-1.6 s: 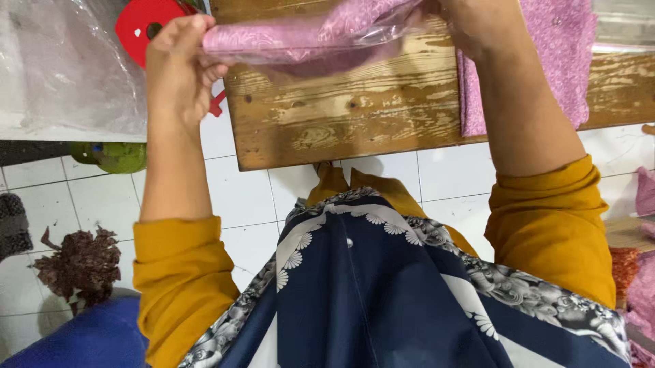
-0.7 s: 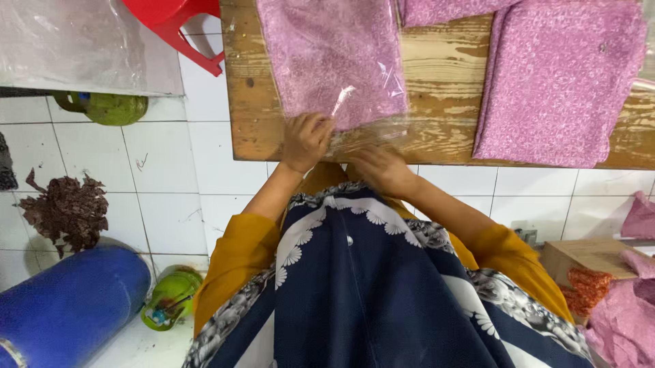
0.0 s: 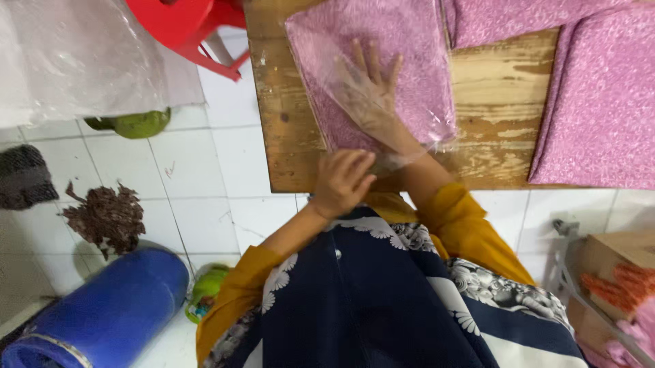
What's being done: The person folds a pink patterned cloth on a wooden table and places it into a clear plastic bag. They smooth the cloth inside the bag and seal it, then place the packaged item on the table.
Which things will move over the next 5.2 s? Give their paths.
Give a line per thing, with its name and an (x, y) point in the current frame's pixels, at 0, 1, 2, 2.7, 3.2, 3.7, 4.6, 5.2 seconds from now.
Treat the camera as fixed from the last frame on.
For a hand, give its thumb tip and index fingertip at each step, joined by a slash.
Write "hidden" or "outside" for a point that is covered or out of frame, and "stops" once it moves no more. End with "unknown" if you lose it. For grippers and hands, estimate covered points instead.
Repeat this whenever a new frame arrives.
pink patterned cloth in clear plastic bag: (370, 77) (369, 145) (362, 148) (357, 159) (348, 144) (367, 143) (366, 151) (367, 145)
left hand: (366, 172)/(365, 156) (338, 212)/(343, 206) (327, 212)/(338, 210) (329, 214)/(336, 213) (349, 230)/(338, 222) (362, 224)/(364, 220) (342, 236)/(347, 233) (335, 212)/(337, 207)
right hand: (337, 88)/(331, 55) (365, 225)/(360, 218) (334, 230)/(333, 222) (372, 238)/(375, 236) unknown

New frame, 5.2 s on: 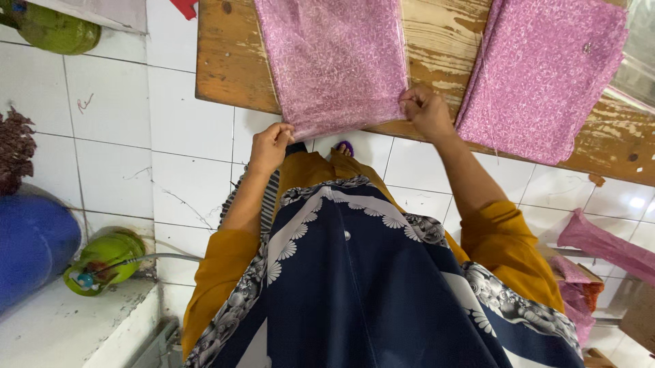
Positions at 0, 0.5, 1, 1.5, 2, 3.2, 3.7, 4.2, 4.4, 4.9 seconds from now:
pink patterned cloth in clear plastic bag: (333, 59) (331, 56) (346, 46) (349, 31) (349, 20) hidden outside outside stops
left hand: (288, 130)/(291, 128) (291, 130)/(283, 124) (284, 106)/(256, 85) (297, 82)/(277, 47) (295, 43)/(286, 14) outside outside outside outside outside
right hand: (401, 102)/(402, 99) (392, 114)/(399, 87) (371, 57)/(369, 37) (404, 45)/(415, 10) (377, 58)/(388, 24) outside outside outside (486, 15)/(507, 9) outside

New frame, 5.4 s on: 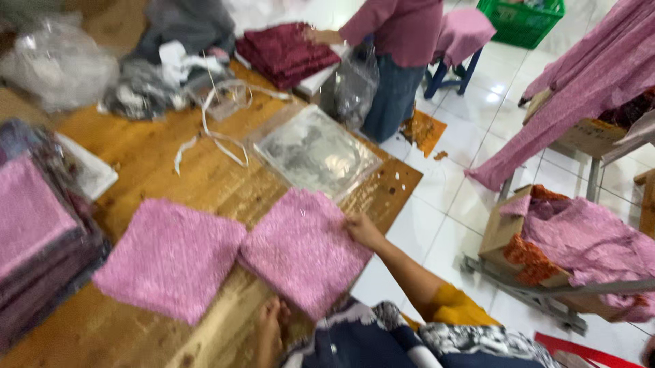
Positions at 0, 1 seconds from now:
left hand: (278, 293)/(281, 293) (234, 310)/(230, 309)
right hand: (347, 224)/(341, 227) (339, 170)/(334, 169)

